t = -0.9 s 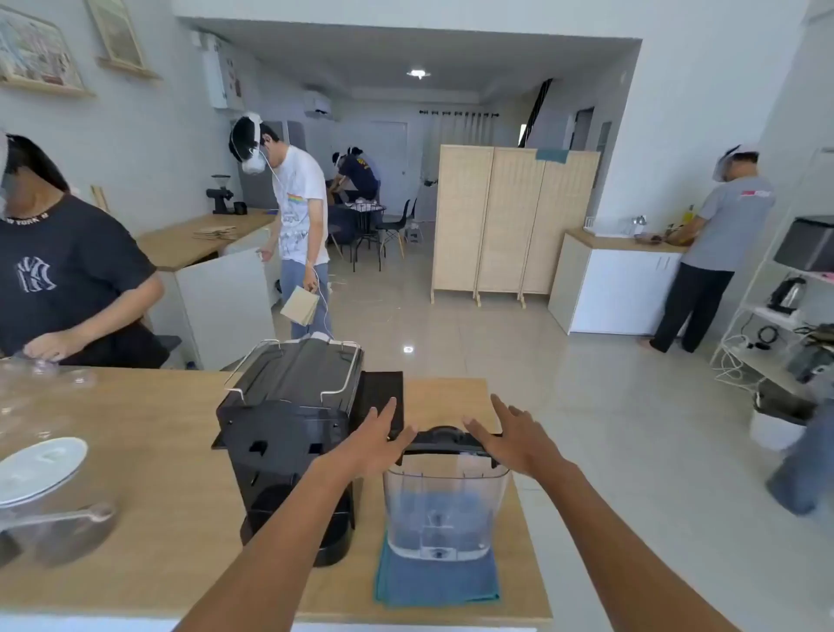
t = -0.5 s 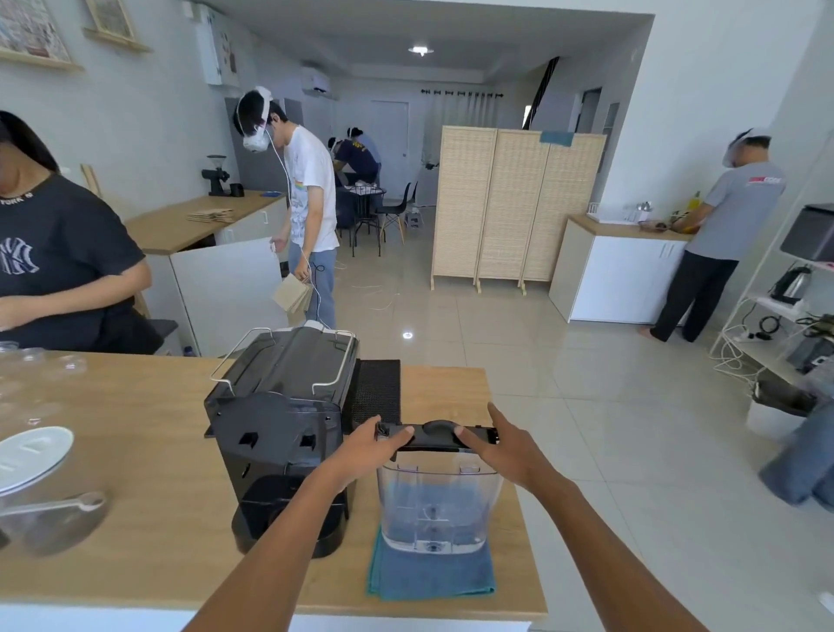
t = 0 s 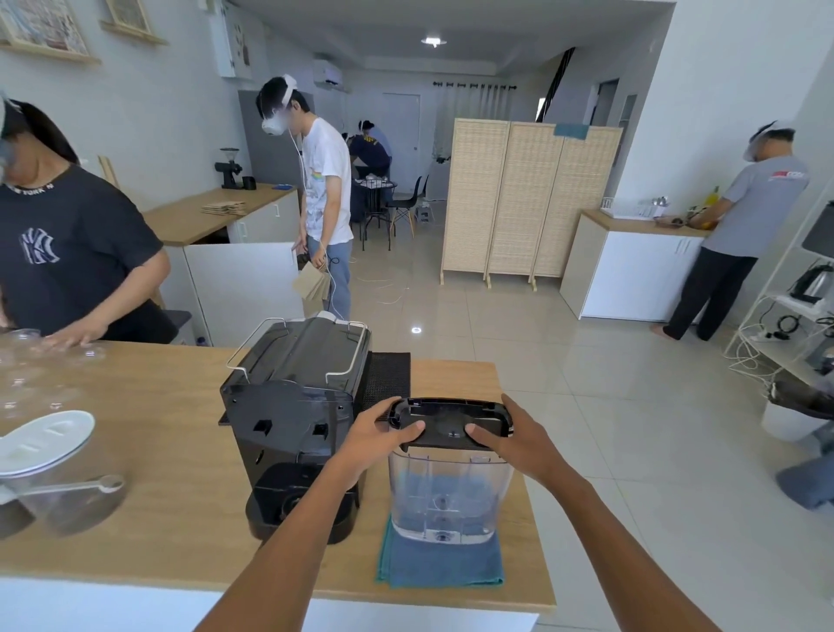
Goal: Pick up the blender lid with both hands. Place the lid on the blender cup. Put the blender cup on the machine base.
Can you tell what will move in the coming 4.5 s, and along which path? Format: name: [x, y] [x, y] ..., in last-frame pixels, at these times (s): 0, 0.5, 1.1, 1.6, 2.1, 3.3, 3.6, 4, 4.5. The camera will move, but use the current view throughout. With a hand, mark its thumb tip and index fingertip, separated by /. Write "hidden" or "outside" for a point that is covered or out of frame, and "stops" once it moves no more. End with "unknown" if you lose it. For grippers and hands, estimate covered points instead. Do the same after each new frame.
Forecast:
clear plastic tank (blender cup): [447, 493] [447, 493] [447, 493] [447, 493] [447, 493] [393, 505] [322, 502] [264, 479] [260, 464]
black lid with handle: [448, 422] [453, 422] [456, 416] [455, 419] [454, 437] [396, 431] [321, 426] [261, 406] [256, 394]
left hand: [422, 426]/[405, 399] [416, 427]/[402, 392] [435, 410]/[425, 389] [409, 394]/[402, 372] [421, 439]/[400, 397] [363, 467]/[329, 393] [290, 467]/[264, 390] [237, 441]/[212, 374] [222, 422]/[210, 362]
right hand: [465, 427]/[483, 397] [472, 436]/[491, 399] [475, 410]/[498, 381] [496, 400]/[503, 377] [482, 445]/[507, 402] [420, 485]/[461, 392] [343, 479]/[397, 386] [280, 451]/[346, 369] [281, 438]/[339, 363]

